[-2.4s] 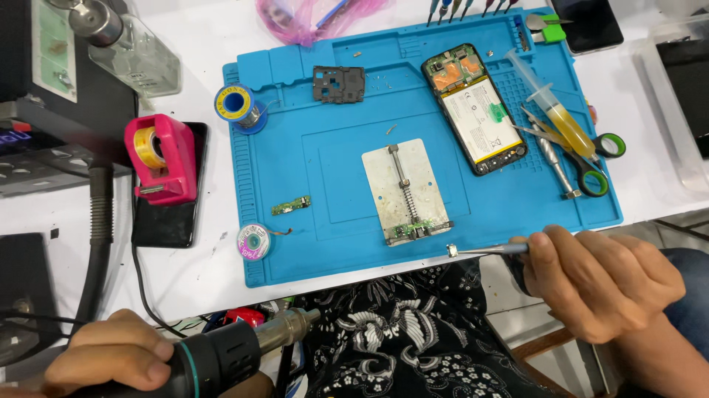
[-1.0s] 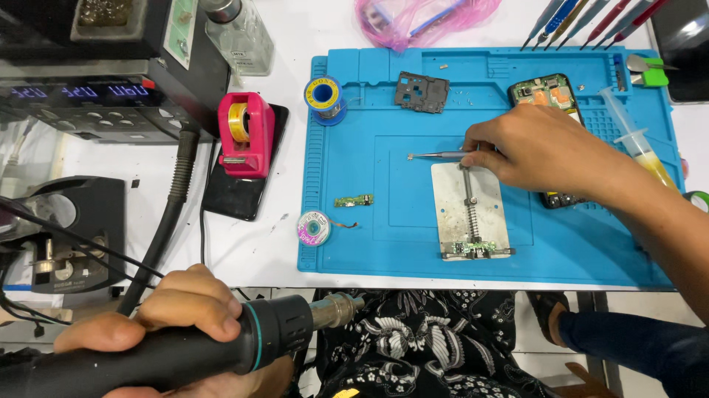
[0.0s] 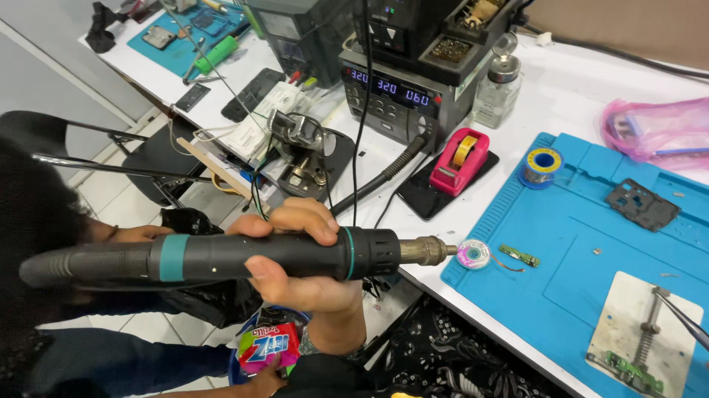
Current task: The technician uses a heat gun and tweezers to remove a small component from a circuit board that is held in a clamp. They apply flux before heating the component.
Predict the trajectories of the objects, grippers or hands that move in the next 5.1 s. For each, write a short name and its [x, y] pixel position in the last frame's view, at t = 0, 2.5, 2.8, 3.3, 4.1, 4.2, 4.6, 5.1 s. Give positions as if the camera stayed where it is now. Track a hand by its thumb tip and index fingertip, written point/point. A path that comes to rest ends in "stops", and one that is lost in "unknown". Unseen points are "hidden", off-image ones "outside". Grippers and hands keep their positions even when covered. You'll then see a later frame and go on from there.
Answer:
left hand: [256, 267]/[271, 231] [453, 297]/[442, 285] [618, 390]/[605, 375] [592, 378]/[590, 372] [616, 362]/[613, 345] [622, 364]/[621, 344] [633, 368]/[630, 351] [633, 369]/[633, 357]

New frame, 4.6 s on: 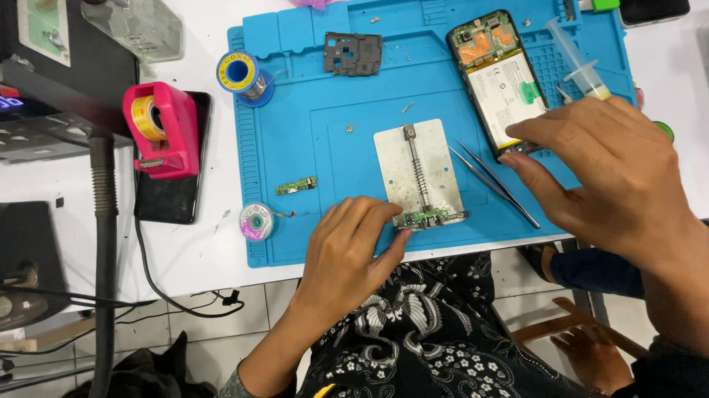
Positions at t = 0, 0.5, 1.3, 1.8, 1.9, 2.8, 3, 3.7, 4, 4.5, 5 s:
small green circuit board: [423, 217] [428, 215] [301, 115] [308, 123] stops
small green circuit board: [296, 186] [296, 186] [296, 186] [296, 191] [296, 189] [411, 203] [420, 196] [432, 189] [416, 209] [433, 211] [427, 210]
left hand: [409, 235]/[400, 222] [412, 232]/[406, 223] [289, 144]/[265, 131] [272, 206]/[269, 202] [267, 201]/[267, 205] [386, 209]/[389, 206] [403, 196]/[413, 175] [406, 226]/[406, 207] [393, 230]/[400, 209] [409, 227]/[415, 209] [413, 228]/[414, 213]
right hand: [508, 161]/[514, 140] [501, 172]/[512, 155] [515, 184]/[515, 148] [513, 185]/[516, 158] [514, 186]/[517, 158] [432, 214]/[427, 204] [431, 219]/[432, 219] [450, 213]/[452, 178] [483, 194]/[478, 191] [465, 202]/[460, 199] [467, 203]/[462, 196]

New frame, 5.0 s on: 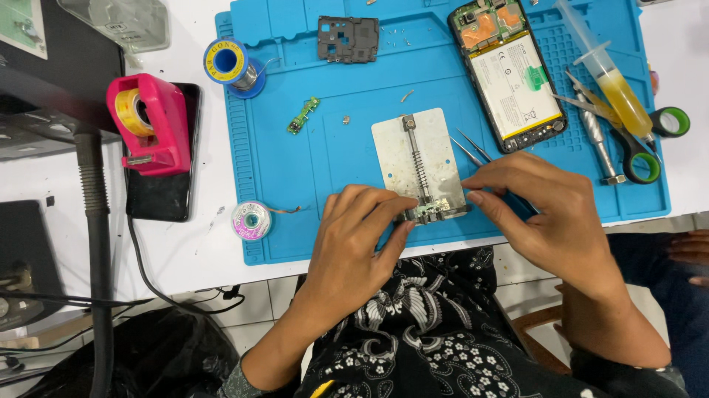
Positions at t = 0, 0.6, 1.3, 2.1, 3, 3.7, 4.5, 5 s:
right hand: [472, 201]/[467, 193] [460, 188]/[432, 185] [469, 177]/[439, 186] [456, 135]/[433, 131] [430, 135]/[406, 131] [432, 141]/[410, 141] [431, 152]/[412, 160] [443, 152]/[413, 158]

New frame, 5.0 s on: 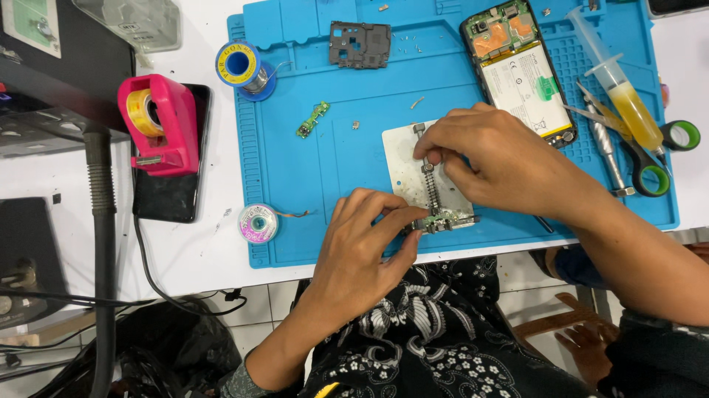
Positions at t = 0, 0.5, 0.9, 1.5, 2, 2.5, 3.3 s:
metal spring clamp board holder: [428, 177] [430, 179] [431, 183] [436, 185] [436, 185] [437, 186] [438, 192]
left hand: [423, 236]/[428, 220] [423, 234]/[420, 210] [420, 188]/[423, 179] [435, 167]/[425, 178] [432, 169]/[421, 186] [423, 172]/[425, 184] [410, 175]/[427, 188]
right hand: [452, 160]/[422, 165] [474, 160]/[424, 160] [479, 158]/[422, 148] [485, 159]/[413, 132] [482, 156]/[413, 114] [480, 157]/[413, 115] [528, 112]/[485, 43]

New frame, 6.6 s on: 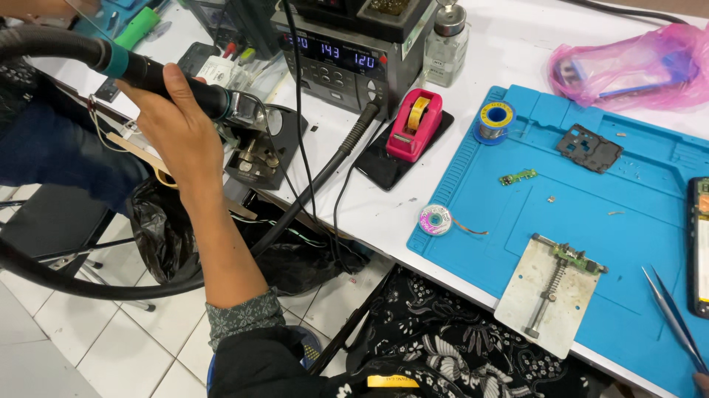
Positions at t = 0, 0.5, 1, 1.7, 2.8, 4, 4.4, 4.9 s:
black and teal heat gun: [172, 84] [115, 130] [305, 284] [582, 203] [576, 215] stops
metal tweezers: hidden hidden outside [701, 363] [631, 335] stops
left hand: [167, 75]/[113, 61] [54, 176]/[64, 174] [272, 278]/[301, 285] [581, 220]/[561, 184] [577, 236]/[554, 201] [572, 234]/[547, 198] [578, 232]/[550, 200] [578, 232]/[554, 200]

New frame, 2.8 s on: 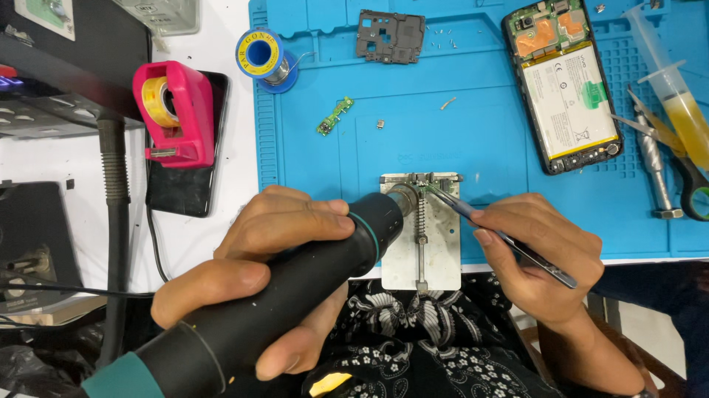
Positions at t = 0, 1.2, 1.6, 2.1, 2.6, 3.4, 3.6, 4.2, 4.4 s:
black and teal heat gun: [282, 293] [269, 297] [271, 296] [270, 296] [269, 292] [256, 297] [252, 298] [247, 297] [242, 298]
left hand: [274, 369]/[247, 280] [264, 370]/[234, 283] [264, 371]/[240, 283] [264, 371]/[242, 283] [265, 367]/[241, 283] [264, 354]/[231, 279] [257, 362]/[230, 281] [264, 351]/[224, 278] [257, 355]/[221, 277]

